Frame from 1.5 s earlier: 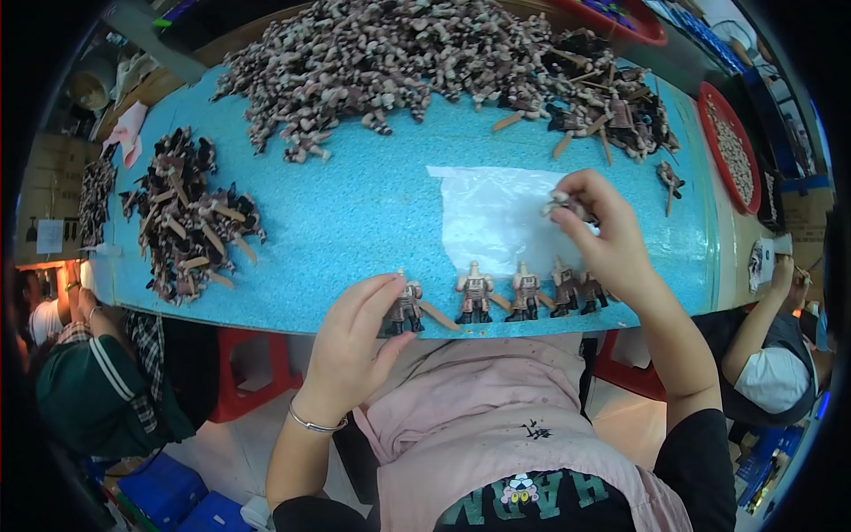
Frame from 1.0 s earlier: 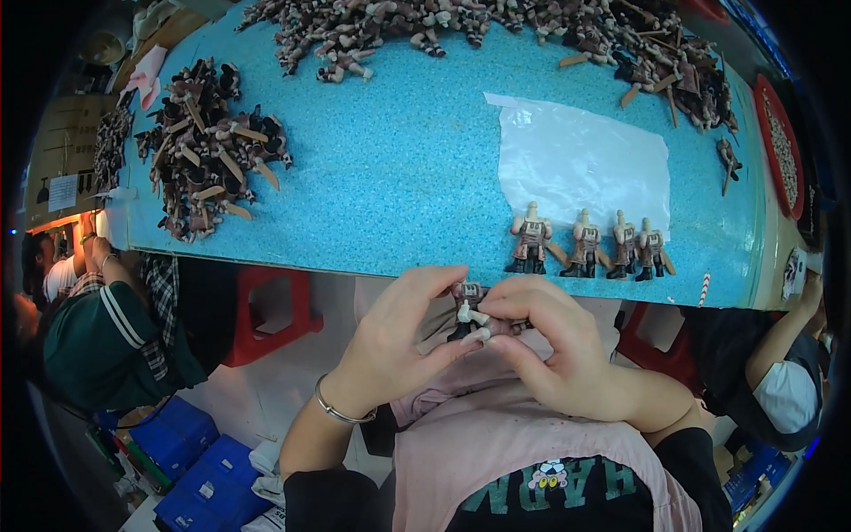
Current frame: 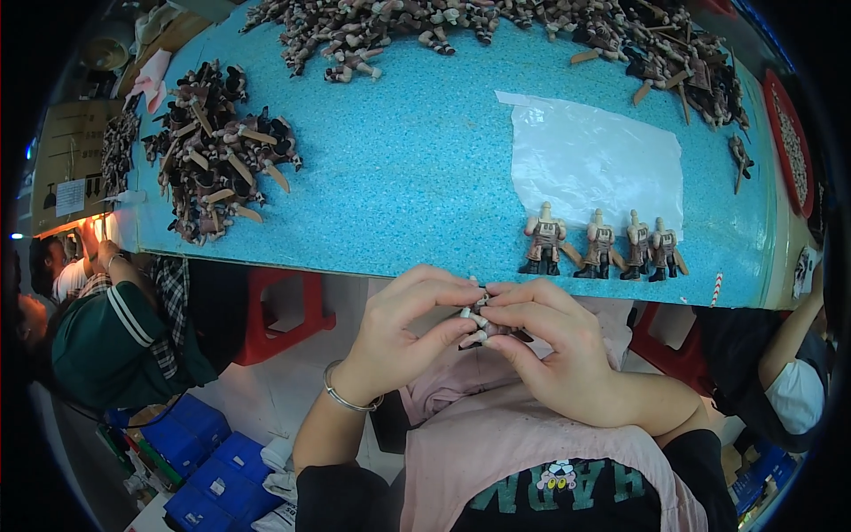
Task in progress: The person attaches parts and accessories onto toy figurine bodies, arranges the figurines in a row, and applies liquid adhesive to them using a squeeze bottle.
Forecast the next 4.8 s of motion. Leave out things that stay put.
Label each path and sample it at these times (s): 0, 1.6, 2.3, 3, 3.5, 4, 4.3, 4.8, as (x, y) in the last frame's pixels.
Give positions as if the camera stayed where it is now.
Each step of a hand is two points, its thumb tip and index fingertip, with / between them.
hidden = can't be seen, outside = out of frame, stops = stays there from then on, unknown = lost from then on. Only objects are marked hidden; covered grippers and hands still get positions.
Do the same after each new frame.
toy figurine body with sword: (476, 309) (499, 354) (502, 334) (505, 348) (517, 349) (512, 344) (479, 299) (485, 296)
toy torso piece with arms: (481, 327) (485, 354) (486, 340) hidden hidden (500, 368) (471, 307) (482, 304)
left hand: (469, 328)/(475, 294) (485, 359)/(480, 343) (495, 359)/(479, 315) (520, 390)/(511, 337) (528, 385)/(520, 340) (527, 394)/(516, 334) (400, 287)/(466, 274) (408, 275)/(475, 264)
right hand: (496, 341)/(490, 315) (508, 351)/(517, 358) (506, 369)/(524, 330) (511, 360)/(507, 322) (521, 358)/(516, 324) (510, 364)/(516, 301) (508, 357)/(527, 271) (512, 333)/(527, 298)

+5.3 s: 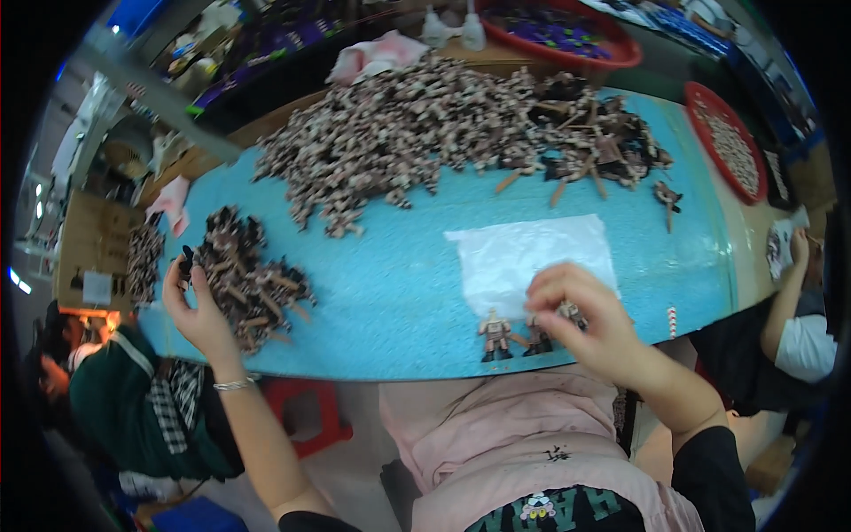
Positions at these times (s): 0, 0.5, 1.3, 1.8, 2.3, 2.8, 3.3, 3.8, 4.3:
toy figurine body with sword: (495, 335) (495, 335) (495, 335) (491, 341) (477, 352) (478, 379) (477, 379) (478, 382) (463, 389)
toy torso piece with arms: hidden hidden hidden (557, 186) (559, 255) (498, 392) (484, 395) (482, 398) (466, 394)
left hand: (203, 271)/(190, 260) (218, 280)/(199, 261) (492, 374)/(496, 325) (480, 372)/(481, 323) (470, 383)/(465, 337) (481, 410)/(467, 358) (477, 413)/(471, 361) (467, 398)/(466, 365) (449, 404)/(435, 380)
right hand: (543, 316)/(534, 302) (545, 127)/(545, 118) (520, 120)/(521, 101) (565, 184)/(560, 170) (557, 259)/(550, 249) (513, 399)/(495, 382) (495, 410)/(483, 386) (493, 407)/(487, 387) (496, 397)/(499, 359)

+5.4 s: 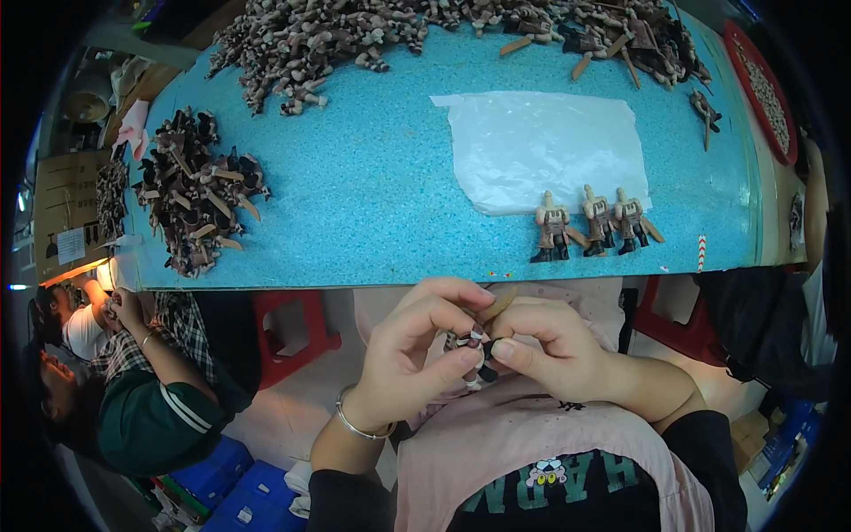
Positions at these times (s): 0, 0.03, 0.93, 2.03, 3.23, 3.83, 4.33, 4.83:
toy figurine body with sword: (481, 352) (481, 352) (485, 340) (406, 302) hidden hidden hidden hidden
toy figurine body with sword: (552, 227) (552, 227) (552, 227) (552, 227) (552, 227) (552, 227) (556, 239) (505, 255)
toy torso piece with arms: (468, 348) (467, 348) (481, 359) (410, 314) hidden hidden hidden hidden
toy torso piece with arms: hidden hidden hidden hidden (627, 122) (622, 176) (565, 148) (588, 205)
left hand: (474, 359)/(474, 333) (476, 359)/(475, 332) (492, 393)/(502, 327) (413, 344)/(405, 296) (206, 193)/(163, 192) (284, 235)/(234, 194) (529, 276)/(551, 207) (495, 294)/(486, 222)
right hand: (493, 351)/(504, 359) (493, 350)/(506, 356) (501, 361)/(502, 290) (556, 13)/outside (623, 129)/(613, 114) (621, 179)/(611, 157) (561, 154)/(563, 139) (600, 207)/(573, 192)

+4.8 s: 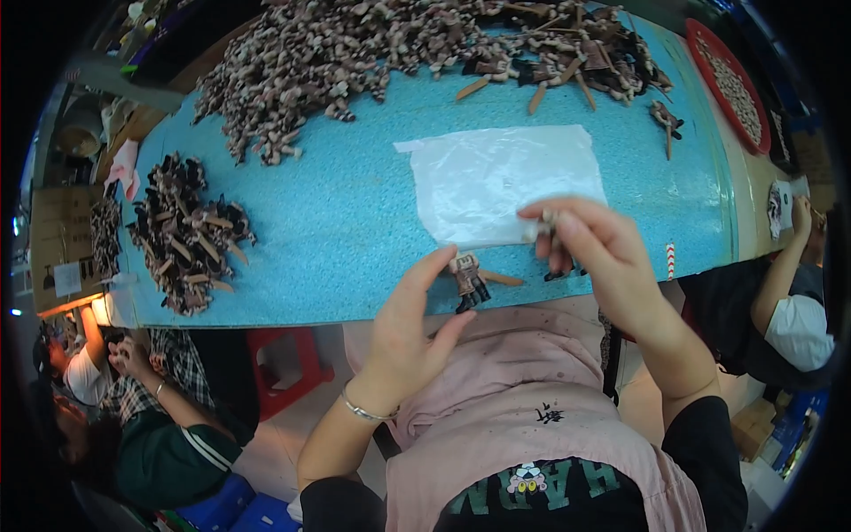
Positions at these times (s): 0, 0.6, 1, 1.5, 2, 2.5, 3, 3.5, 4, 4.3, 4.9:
toy figurine body with sword: (468, 281) (457, 320) (460, 322) (461, 323) (457, 339) (469, 363) (453, 349) (456, 355) (306, 278) (255, 267) (250, 257)
toy torso piece with arms: (543, 227) (466, 338) (468, 335) (469, 336) (451, 336) (462, 360) (453, 364) (457, 369) hidden hidden hidden
left hand: (466, 316)/(449, 252) (465, 356)/(441, 290) (457, 354)/(446, 303) (451, 333)/(453, 313) (426, 356)/(419, 329) (465, 373)/(460, 350) (463, 396)/(466, 331) (482, 390)/(470, 338) (345, 294)/(316, 273) (284, 275)/(269, 257) (306, 295)/(280, 259)
right hand: (553, 229)/(528, 217) (483, 353)/(467, 328) (480, 345)/(469, 322) (476, 349)/(467, 328) (483, 336)/(479, 358) (480, 361)/(500, 370) (477, 369)/(470, 318) (475, 361)/(451, 327) (540, 117)/(524, 97) (481, 34)/(470, 31) outside/(507, 4)

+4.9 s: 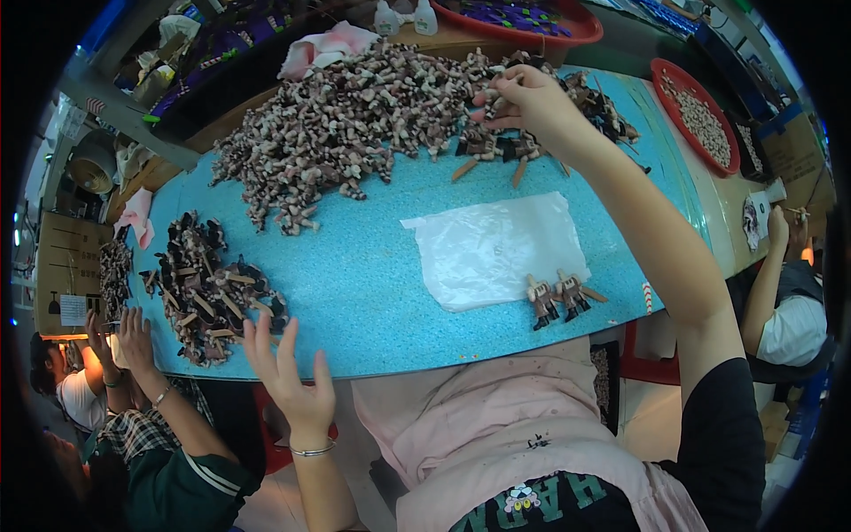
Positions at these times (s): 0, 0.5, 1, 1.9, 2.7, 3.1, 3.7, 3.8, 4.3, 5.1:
toy figurine body with sword: (541, 302) (545, 306) (512, 311) (474, 358) (462, 352) (476, 385) (483, 379) (483, 375) (477, 389) (400, 376)
toy torso piece with arms: (496, 90) (515, 236) (527, 217) (479, 369) (460, 355) (468, 383) (471, 377) (475, 384) (476, 402) (408, 382)
left hand: (324, 352)/(301, 320) (538, 339)/(542, 283) (509, 339)/(504, 292) (479, 387)/(464, 343) (448, 369)/(440, 348) (460, 382)/(457, 364) (488, 392)/(474, 364) (479, 393)/(454, 352) (499, 422)/(488, 374) (427, 394)/(409, 364)
right hand: (495, 81)/(491, 85) (517, 243)/(513, 229) (528, 222)/(518, 220) (493, 379)/(480, 358) (493, 362)/(493, 330) (498, 373)/(500, 394) (490, 393)/(498, 383) (487, 400)/(492, 373) (489, 399)/(468, 361) (479, 136)/(474, 116)

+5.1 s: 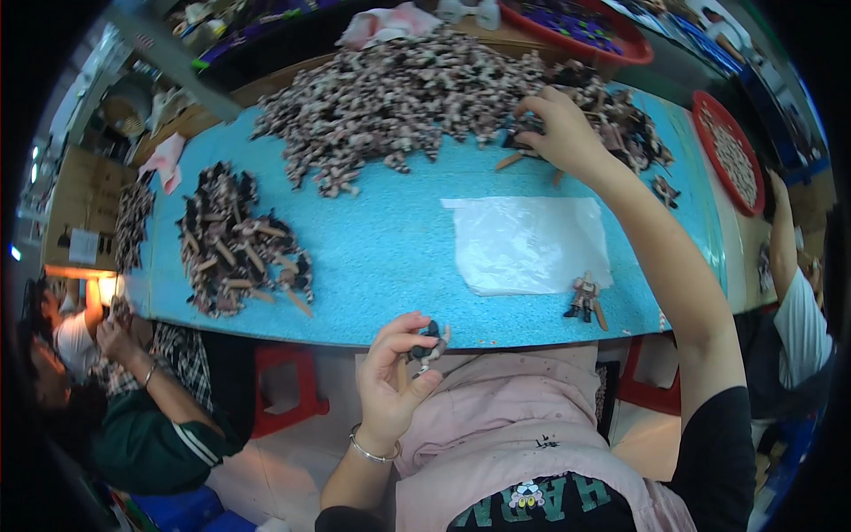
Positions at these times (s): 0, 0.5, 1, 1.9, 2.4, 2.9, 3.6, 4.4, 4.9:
toy figurine body with sword: (424, 350) (304, 293) (265, 262) hidden hidden hidden hidden hidden hidden
toy figurine body with sword: (582, 298) (582, 298) (582, 298) (585, 306) (541, 324) (530, 331) (528, 328) (527, 322) (538, 352)
toy torso piece with arms: hidden hidden (596, 198) (568, 220) (543, 237) (533, 312) (525, 338) (520, 319) (522, 346)
left hand: (446, 372)/(433, 341) (338, 300)/(312, 282) (281, 261)/(265, 247) (567, 331)/(584, 283) (533, 350)/(533, 303) (530, 351)/(515, 298) (531, 355)/(514, 307) (506, 326)/(507, 310) (505, 357)/(500, 343)
right hand: (528, 134)/(527, 116) (562, 96)/(558, 97) (614, 188)/(589, 176) (568, 223)/(565, 214) (545, 235)/(539, 228) (553, 307)/(530, 304) (540, 346)/(525, 327) (539, 334)/(532, 311) (555, 337)/(545, 363)

